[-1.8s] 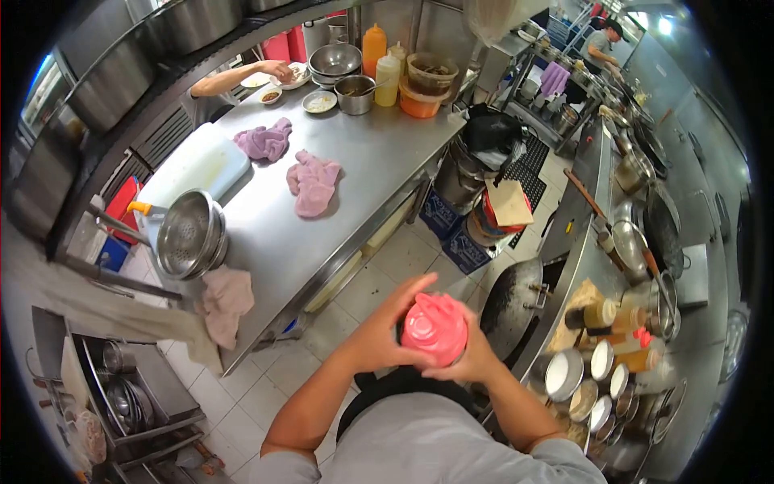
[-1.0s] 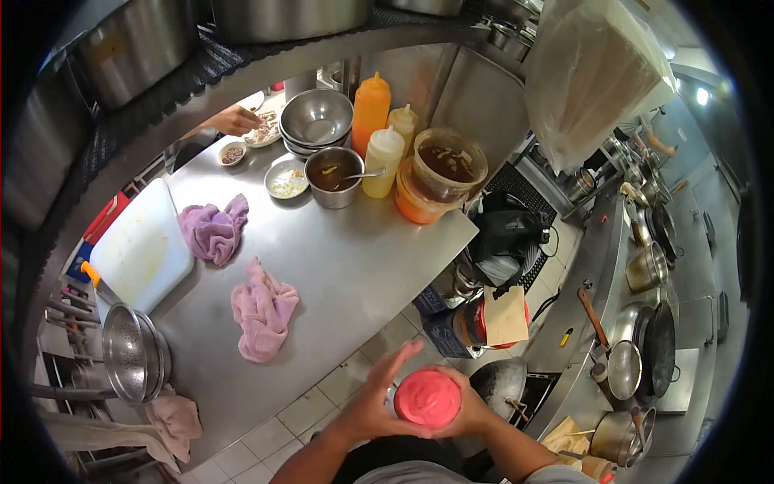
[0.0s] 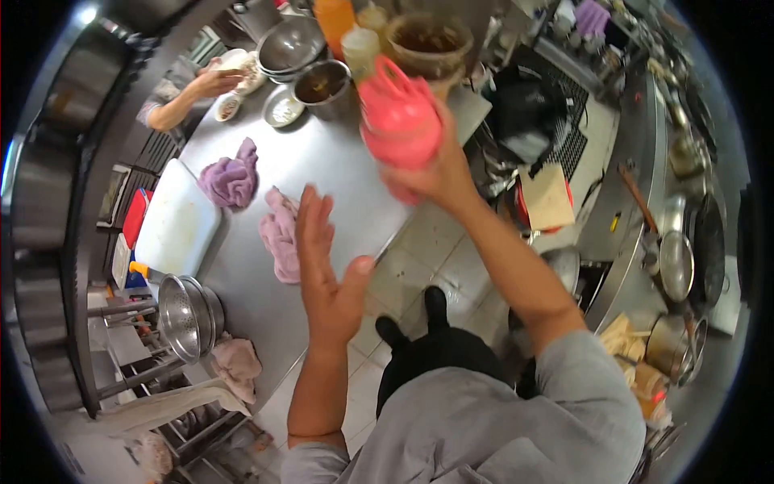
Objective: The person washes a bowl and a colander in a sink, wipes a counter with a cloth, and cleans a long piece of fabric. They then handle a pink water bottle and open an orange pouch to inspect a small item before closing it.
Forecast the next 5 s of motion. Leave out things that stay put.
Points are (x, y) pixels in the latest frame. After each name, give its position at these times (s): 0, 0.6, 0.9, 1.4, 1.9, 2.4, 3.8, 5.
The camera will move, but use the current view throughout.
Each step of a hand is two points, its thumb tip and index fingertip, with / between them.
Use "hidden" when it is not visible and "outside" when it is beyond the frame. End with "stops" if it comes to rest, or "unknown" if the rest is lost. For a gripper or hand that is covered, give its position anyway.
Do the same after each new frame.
pink water bottle: (404, 139) (391, 116) stops
pink bottle lid: (394, 102) (381, 65) stops
left hand: (376, 258)/(322, 199) (402, 345)/(400, 333) (378, 316)/(372, 314) (350, 258)/(350, 258) (372, 269)/(369, 265) (360, 312)/(353, 299) (343, 312)/(330, 269) (343, 310)/(324, 270)
right hand: (383, 178)/(426, 93) (482, 207)/(497, 188) (443, 340)/(445, 337) (431, 371)/(430, 368) (446, 355)/(439, 358) (432, 340)/(428, 342) (404, 173)/(403, 170) (362, 264)/(356, 260)

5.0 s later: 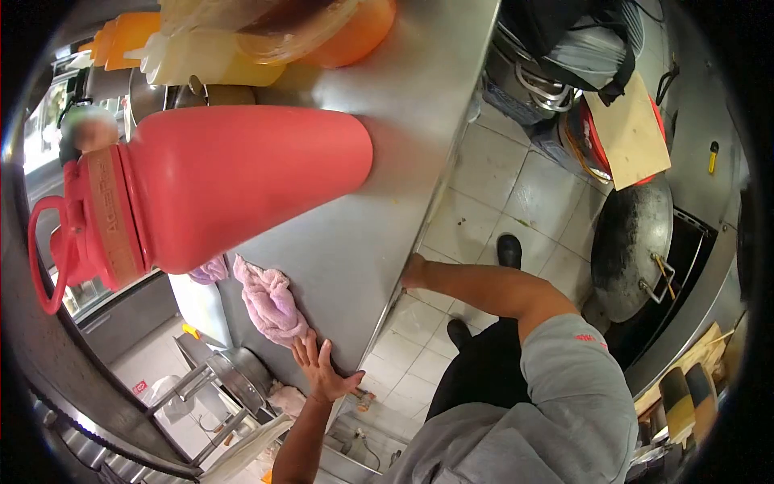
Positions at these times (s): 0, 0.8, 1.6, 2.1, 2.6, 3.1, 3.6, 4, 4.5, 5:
orange zip pouch: hidden hidden hidden (459, 379) (346, 428) (331, 439) (304, 421) (307, 414) (307, 416) (315, 409)
left hand: (364, 370)/(325, 339) (360, 369)/(328, 342) (357, 380)/(322, 357) (374, 414)/(356, 391) (310, 402)/(327, 386) (321, 433)/(327, 406) (283, 427)/(279, 398) (300, 405)/(303, 389) (296, 417)/(297, 402) (302, 415)/(301, 401)
right hand: (392, 272)/(385, 267) (348, 290)/(340, 281) (366, 306)/(362, 294) (478, 400)/(484, 381) (386, 470)/(395, 464) (287, 436)/(289, 426) (305, 421)/(311, 413) (306, 425)/(295, 424) (315, 419)/(305, 417) (312, 406)/(317, 397)

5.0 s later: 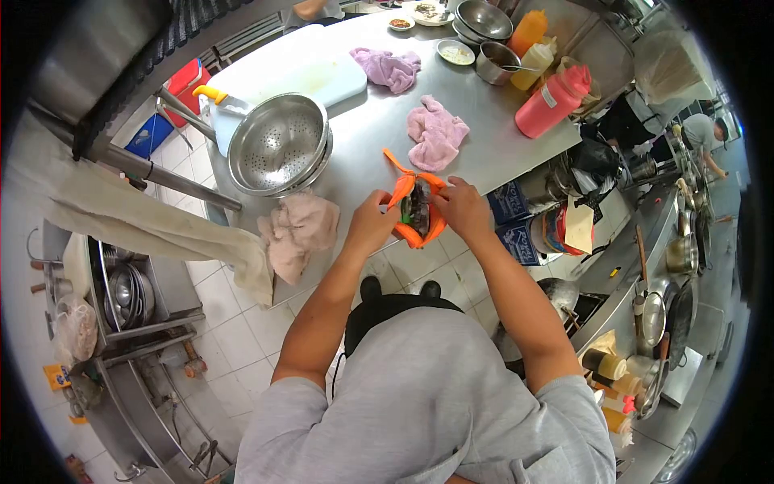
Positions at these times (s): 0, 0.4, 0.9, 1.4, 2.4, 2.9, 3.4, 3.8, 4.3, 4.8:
left hand: (395, 208)/(390, 202) (392, 208)/(387, 201) (399, 206)/(397, 205) (403, 203)/(398, 201) (403, 192)/(396, 193) (412, 193)/(402, 194) (414, 196)/(406, 187) (408, 206)/(414, 197) (411, 210)/(417, 189) (408, 204)/(407, 199)
right hand: (432, 199)/(441, 196) (422, 213)/(417, 205) (415, 210)/(428, 202) (428, 201)/(425, 195) (425, 211)/(421, 197) (425, 199)/(423, 194) (433, 204)/(432, 204) (431, 207)/(428, 210) (412, 201)/(414, 201) (423, 209)/(425, 204)

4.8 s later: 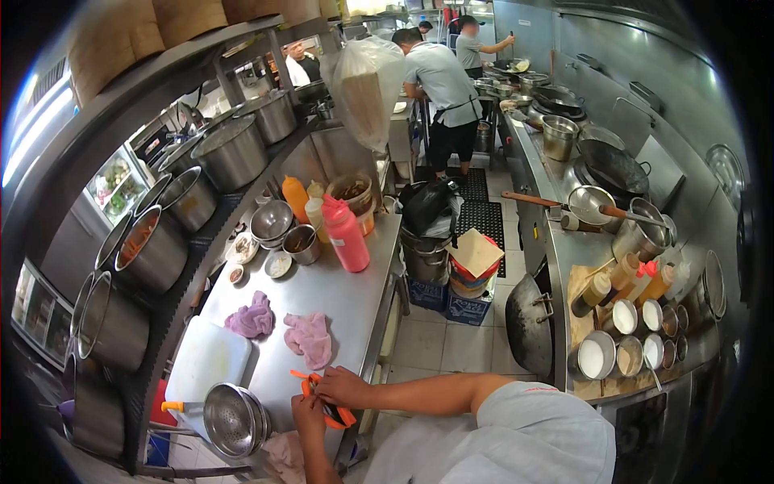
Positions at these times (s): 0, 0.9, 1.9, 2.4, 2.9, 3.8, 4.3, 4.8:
orange zip pouch: (329, 403) (324, 404) (322, 406) (322, 406) (322, 406) (312, 410) stops
left hand: (319, 401)/(317, 397) (314, 400)/(314, 400) (314, 401)/(313, 399) (313, 403)/(314, 401) (313, 406)/(316, 402) (304, 406)/(303, 408) (303, 406)/(295, 403) (307, 409)/(293, 400)
right hand: (324, 398)/(322, 395) (317, 396)/(320, 394) (317, 398)/(313, 394) (318, 401)/(313, 397) (319, 403)/(315, 399) (325, 416)/(321, 414) (324, 413)/(321, 410) outside

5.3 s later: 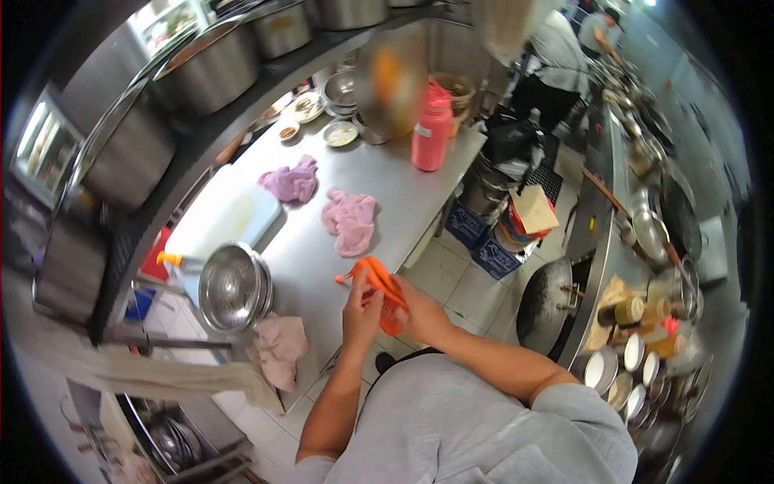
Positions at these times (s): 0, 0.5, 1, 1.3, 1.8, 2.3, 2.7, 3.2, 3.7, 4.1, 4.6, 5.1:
pink water bottle: (431, 137) (431, 137) (431, 137) (431, 137) (431, 137) (431, 137) (431, 137) (428, 135) (483, 211) (480, 189) (476, 185) (491, 170)
pink bottle lid: (437, 99) (437, 99) (437, 99) (437, 99) (437, 99) (437, 99) (437, 99) (430, 104) (486, 121) (478, 127) (468, 141) (400, 163)
orange zip pouch: (383, 296) (434, 322) (460, 305) (444, 279) (428, 260) hidden hidden hidden hidden hidden hidden hidden
left hand: (376, 291)/(363, 271) (422, 298)/(430, 298) (441, 288)/(445, 295) (424, 265)/(435, 267) (414, 282)/(418, 290) (386, 353)/(388, 358) (362, 304)/(363, 299) (399, 233)/(398, 228) (511, 137)/(484, 97) (496, 134)/(474, 122) (477, 154)/(434, 118) (414, 162)/(384, 154)
right hand: (396, 311)/(397, 277) (469, 292)/(440, 299) (480, 282)/(473, 283) (468, 308)/(456, 309) (438, 265)/(438, 261) (451, 307)/(454, 313) (463, 207)/(472, 190) (435, 138)/(441, 105) (531, 184)/(466, 161) (504, 185)/(479, 144) (505, 190)/(475, 137) (530, 185)/(505, 117)

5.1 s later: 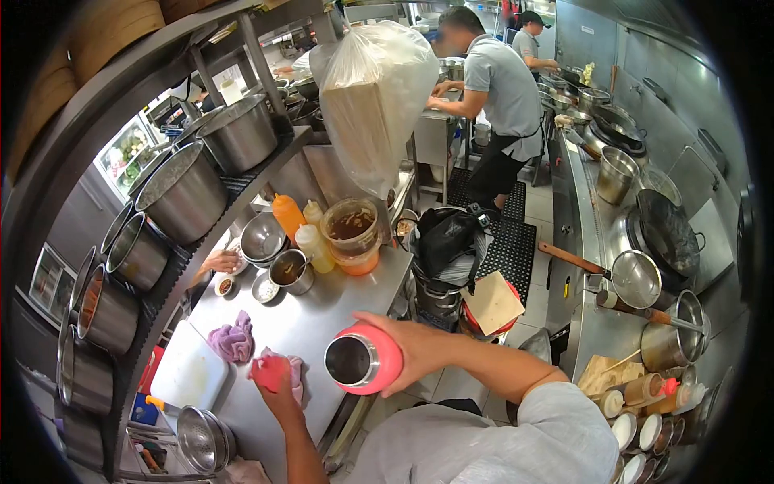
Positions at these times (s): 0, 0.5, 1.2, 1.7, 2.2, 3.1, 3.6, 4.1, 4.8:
pink water bottle: (368, 358) (412, 357) (376, 351) (356, 343) (338, 328) (308, 310) (307, 315) (298, 317) (291, 319)
pink bottle lid: (271, 373) (300, 413) stops
left hand: (284, 369)/(262, 357) (315, 408)/(295, 403) stops
right hand: (390, 394)/(356, 313) (393, 372)/(366, 327) (333, 419)/(298, 435) (289, 478)/outside (261, 468)/outside unknown

